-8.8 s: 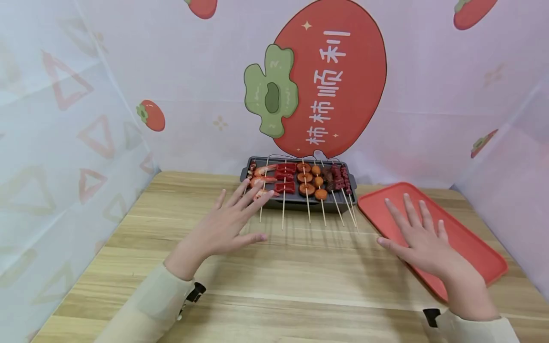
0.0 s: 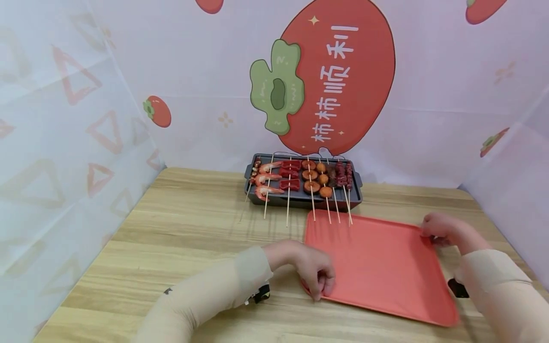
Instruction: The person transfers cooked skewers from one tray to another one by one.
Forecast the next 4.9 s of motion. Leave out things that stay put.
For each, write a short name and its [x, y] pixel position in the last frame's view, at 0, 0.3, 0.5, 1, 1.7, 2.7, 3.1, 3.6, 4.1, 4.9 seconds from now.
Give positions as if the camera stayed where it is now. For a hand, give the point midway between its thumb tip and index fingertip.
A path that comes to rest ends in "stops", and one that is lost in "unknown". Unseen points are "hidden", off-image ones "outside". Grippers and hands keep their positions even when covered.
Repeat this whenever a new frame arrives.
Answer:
red plastic tray: [379, 266] [367, 263] [364, 263] [360, 262] [346, 259] [317, 257] [309, 257] stops
left hand: [318, 299] [310, 279] [298, 256] [287, 247] [275, 248] [248, 248] [240, 247] [236, 247] [238, 243] [239, 237]

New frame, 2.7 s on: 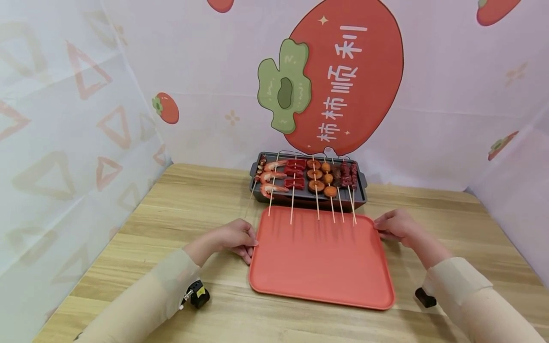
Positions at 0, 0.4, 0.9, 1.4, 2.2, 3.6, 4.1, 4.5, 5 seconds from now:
red plastic tray: [320, 255] [312, 255] stops
thin red meat skewer: [354, 178] [354, 178] [354, 178] [354, 178] [354, 178] [360, 180] [365, 184] [365, 194] [369, 210]
left hand: [252, 245] [244, 244] [240, 244] [242, 240] [243, 234] stops
right hand: [370, 226] [364, 227] [360, 225] [364, 214] [349, 210] [355, 214] [365, 225] [369, 241] [374, 263]

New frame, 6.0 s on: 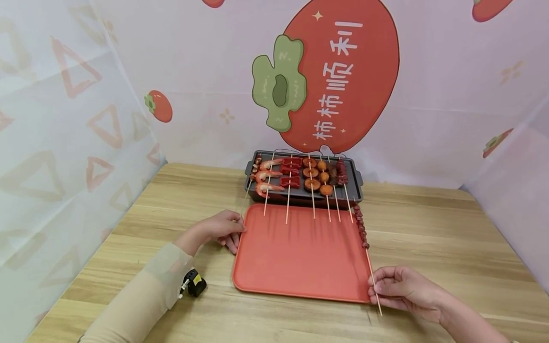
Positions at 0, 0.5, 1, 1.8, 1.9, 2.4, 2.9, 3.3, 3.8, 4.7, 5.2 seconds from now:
thin red meat skewer: [361, 230] [361, 237] [359, 239] [358, 241] [358, 240] [361, 243] stops
right hand: [371, 290] [375, 298] [370, 294] [366, 286] [365, 286] [369, 254] [360, 207] [350, 207] [344, 207] stops

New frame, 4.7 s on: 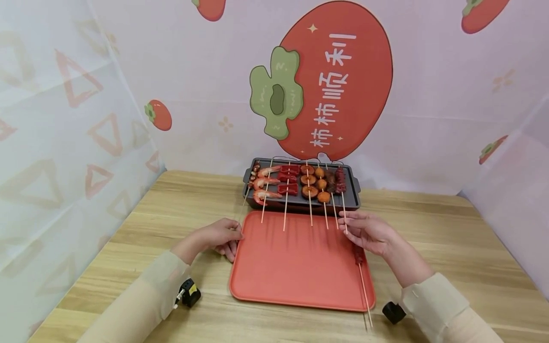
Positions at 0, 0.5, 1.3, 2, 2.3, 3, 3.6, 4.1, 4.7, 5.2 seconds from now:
thick red meat skewer: [341, 182] [345, 181] [350, 183] [353, 200] [355, 204] [355, 224] [351, 238] [349, 242] stops
right hand: [338, 216] [341, 216] [351, 225] [362, 250] [363, 260] [369, 283] [365, 301] [362, 302] [359, 298] [356, 292]

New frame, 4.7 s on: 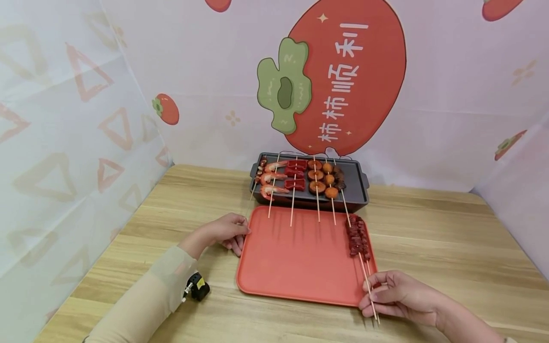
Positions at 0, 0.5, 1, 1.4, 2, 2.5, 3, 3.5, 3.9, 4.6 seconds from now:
right hand: [367, 296] [365, 290] [375, 272] [380, 240] [361, 211] [347, 209] [342, 210] [338, 211] [337, 214] [346, 222]

